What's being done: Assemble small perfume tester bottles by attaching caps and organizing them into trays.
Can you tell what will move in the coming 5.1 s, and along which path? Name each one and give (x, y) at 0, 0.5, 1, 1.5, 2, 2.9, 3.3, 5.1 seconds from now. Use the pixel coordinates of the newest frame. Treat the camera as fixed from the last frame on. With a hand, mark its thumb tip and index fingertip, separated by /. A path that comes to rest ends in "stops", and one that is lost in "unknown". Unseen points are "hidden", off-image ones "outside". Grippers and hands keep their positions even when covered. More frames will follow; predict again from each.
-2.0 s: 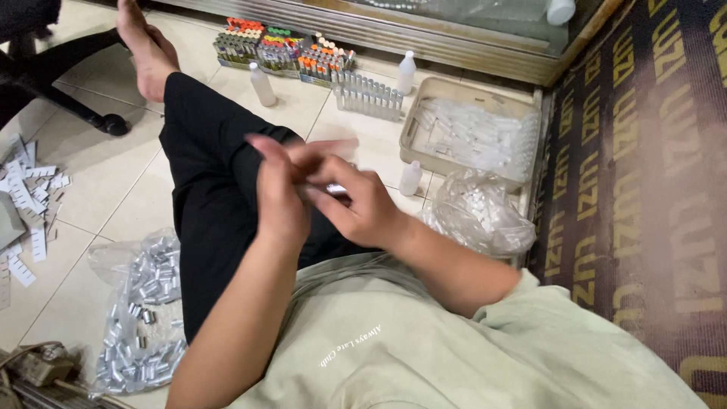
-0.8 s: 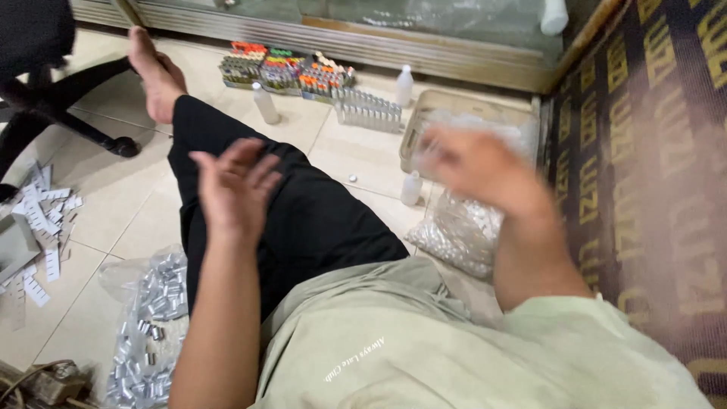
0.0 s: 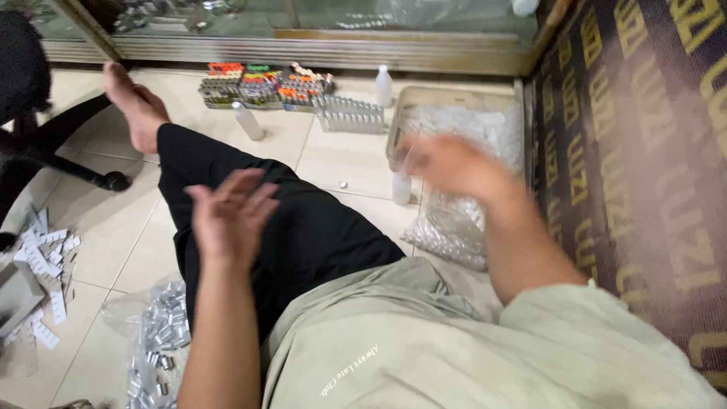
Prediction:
small frosted tester bottle: (406, 152) (286, 230) (514, 47) (365, 214) (278, 211) (286, 213) (446, 76) (283, 214)
silver metal bottle cap: hidden (306, 216) (574, 73) (372, 201) (306, 198) (305, 207) (492, 73) (315, 207)
left hand: (191, 187)/(246, 174) (218, 181)/(292, 153) (69, 204)/(122, 163) (196, 188)/(246, 174) (222, 170)/(288, 143) (233, 164)/(268, 154) (83, 218)/(110, 189) (212, 182)/(267, 173)
right hand: (399, 161)/(394, 157) (292, 230)/(298, 223) (455, 85)/(472, 72) (367, 211)/(351, 199) (282, 214)/(287, 213) (277, 225)/(283, 217) (448, 88)/(455, 73) (350, 181)/(345, 177)

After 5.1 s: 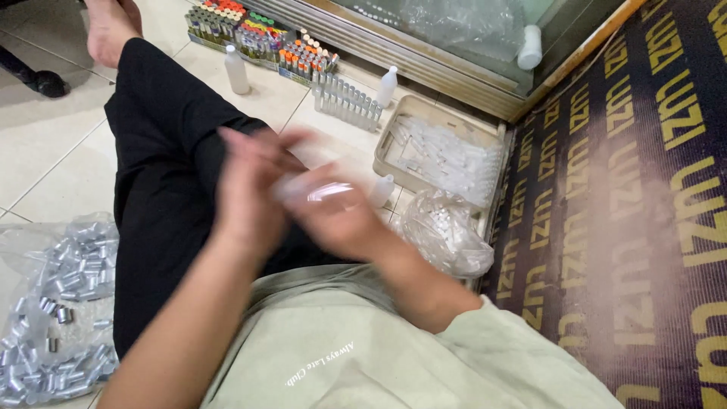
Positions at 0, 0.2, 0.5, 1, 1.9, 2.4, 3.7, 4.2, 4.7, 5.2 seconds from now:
small frosted tester bottle: (295, 190) (299, 215) (424, 158) (304, 218) (350, 199) (290, 221) (470, 125) (331, 234) (289, 193) (429, 129)
silver metal bottle cap: (332, 192) (322, 210) (451, 154) (322, 214) (366, 195) (317, 221) (507, 147) (398, 171) (312, 191) (453, 127)
left hand: (223, 131)/(283, 141) (285, 168)/(330, 181) (231, 150)/(280, 156) (280, 160)/(325, 172) (209, 144)/(263, 143) (252, 152)/(317, 150) (165, 130)/(223, 127) (218, 146)/(289, 152) (258, 132)/(304, 138) (126, 128)/(205, 113)
right hand: (376, 177)/(372, 171) (294, 215)/(298, 203) (423, 161)/(424, 146) (307, 222)/(308, 212) (358, 205)/(353, 193) (290, 227)/(294, 211) (463, 142)/(476, 128) (338, 228)/(330, 215) (282, 202)/(287, 191) (428, 136)/(427, 125)

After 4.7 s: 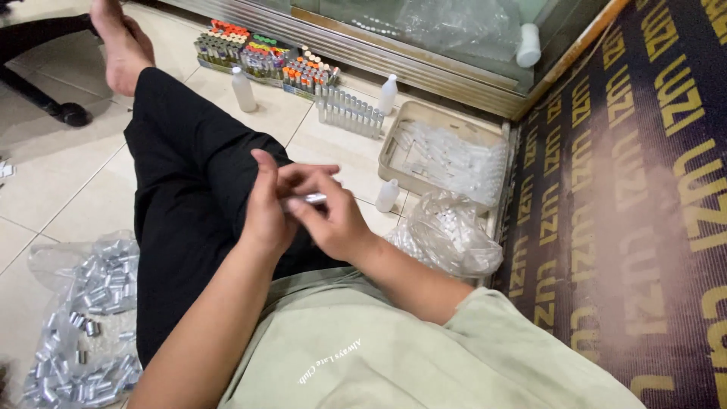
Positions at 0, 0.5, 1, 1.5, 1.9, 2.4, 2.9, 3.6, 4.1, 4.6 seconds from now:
small frosted tester bottle: (293, 202) (422, 133) (303, 210) (314, 214) (323, 217) (300, 197) (435, 140) (423, 148) (331, 237) (302, 188)
silver metal bottle cap: (315, 199) (445, 129) (324, 203) (332, 206) (339, 209) (318, 201) (465, 144) (454, 151) (343, 230) (342, 188)
left hand: (261, 147)/(304, 150) (141, 150)/(213, 133) (257, 161)/(313, 161) (175, 136)/(234, 120) (233, 152)/(294, 152) (220, 138)/(297, 124) (159, 131)/(222, 121) (174, 140)/(233, 130) (230, 148)/(293, 147) (223, 141)/(290, 142)
right hand: (286, 211)/(291, 201) (422, 140)/(420, 129) (305, 217)/(308, 204) (443, 137)/(474, 118) (328, 211)/(326, 201) (301, 201)/(300, 193) (428, 149)/(439, 137) (424, 159)/(430, 146) (336, 243)/(328, 229) (359, 195)/(357, 183)

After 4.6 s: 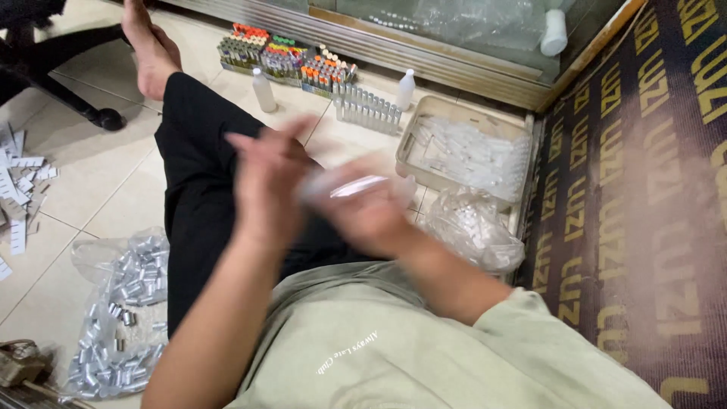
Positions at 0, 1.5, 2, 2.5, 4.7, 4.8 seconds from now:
small frosted tester bottle: (318, 186) (512, 96) (385, 197) (308, 192) (304, 202) (309, 207)
silver metal bottle cap: (357, 186) (547, 134) (397, 190) (337, 192) (321, 206) (329, 205)
left hand: (242, 142)/(306, 142) (187, 134)/(243, 125) (233, 149)/(288, 152) (261, 143)/(332, 139) (271, 151)/(335, 149) (280, 161)/(335, 164)
right hand: (374, 193)/(371, 181) (498, 120)/(504, 111) (391, 202)/(378, 185) (308, 197)/(311, 182) (302, 208)/(311, 197) (308, 214)/(316, 202)

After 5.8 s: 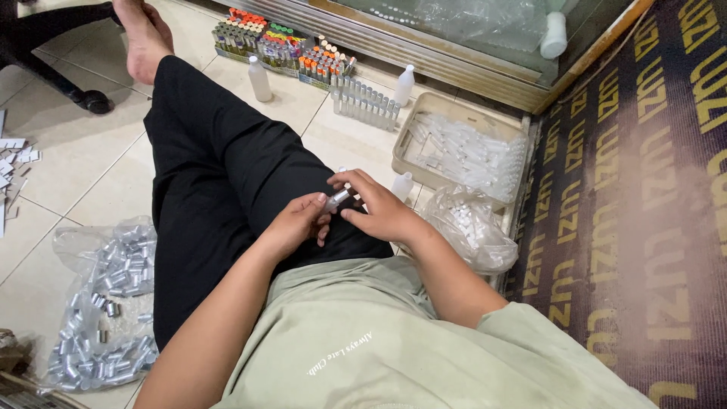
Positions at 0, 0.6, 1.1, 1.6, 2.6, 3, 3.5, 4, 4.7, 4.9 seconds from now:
left hand: (326, 197)/(331, 211) (327, 198)/(334, 211) (327, 199)/(336, 208) (328, 199)/(334, 211) (318, 204)/(322, 202) (321, 209)/(312, 204) (318, 200)/(325, 199) (319, 203)/(326, 195) (320, 203)/(332, 206) (322, 201)/(331, 199)
right hand: (342, 208)/(334, 183) (335, 205)/(337, 189) (337, 206)/(336, 188) (340, 203)/(337, 195) (322, 208)/(319, 203) (320, 208)/(317, 193) (320, 200)/(318, 184) (317, 196)/(316, 181) (318, 201)/(315, 188) (315, 199)/(314, 187)

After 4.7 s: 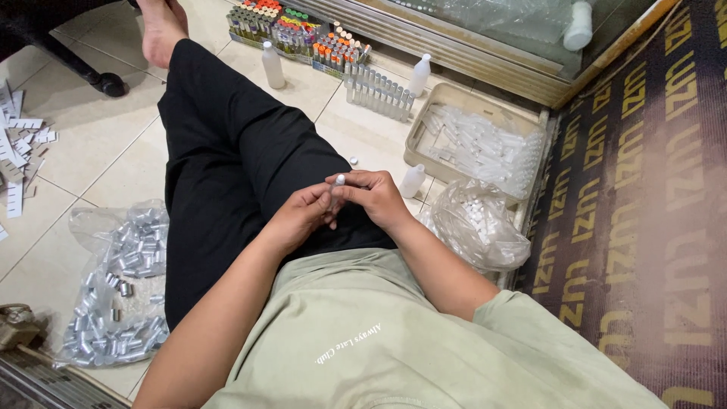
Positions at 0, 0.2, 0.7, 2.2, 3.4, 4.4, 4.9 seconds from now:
small frosted tester bottle: (336, 192) (334, 188) (332, 192) (333, 186) (323, 188) (319, 193) (319, 196)
left hand: (332, 192)/(344, 195) (334, 190)/(343, 188) (325, 188)/(340, 191) (327, 191)/(331, 182) (325, 192)/(331, 184) stops
right hand: (330, 190)/(328, 176) (328, 188)/(327, 175) (328, 188)/(327, 175) (325, 183)/(325, 174) (345, 173)/(339, 169) (340, 191)/(337, 178) (344, 186)/(344, 184)

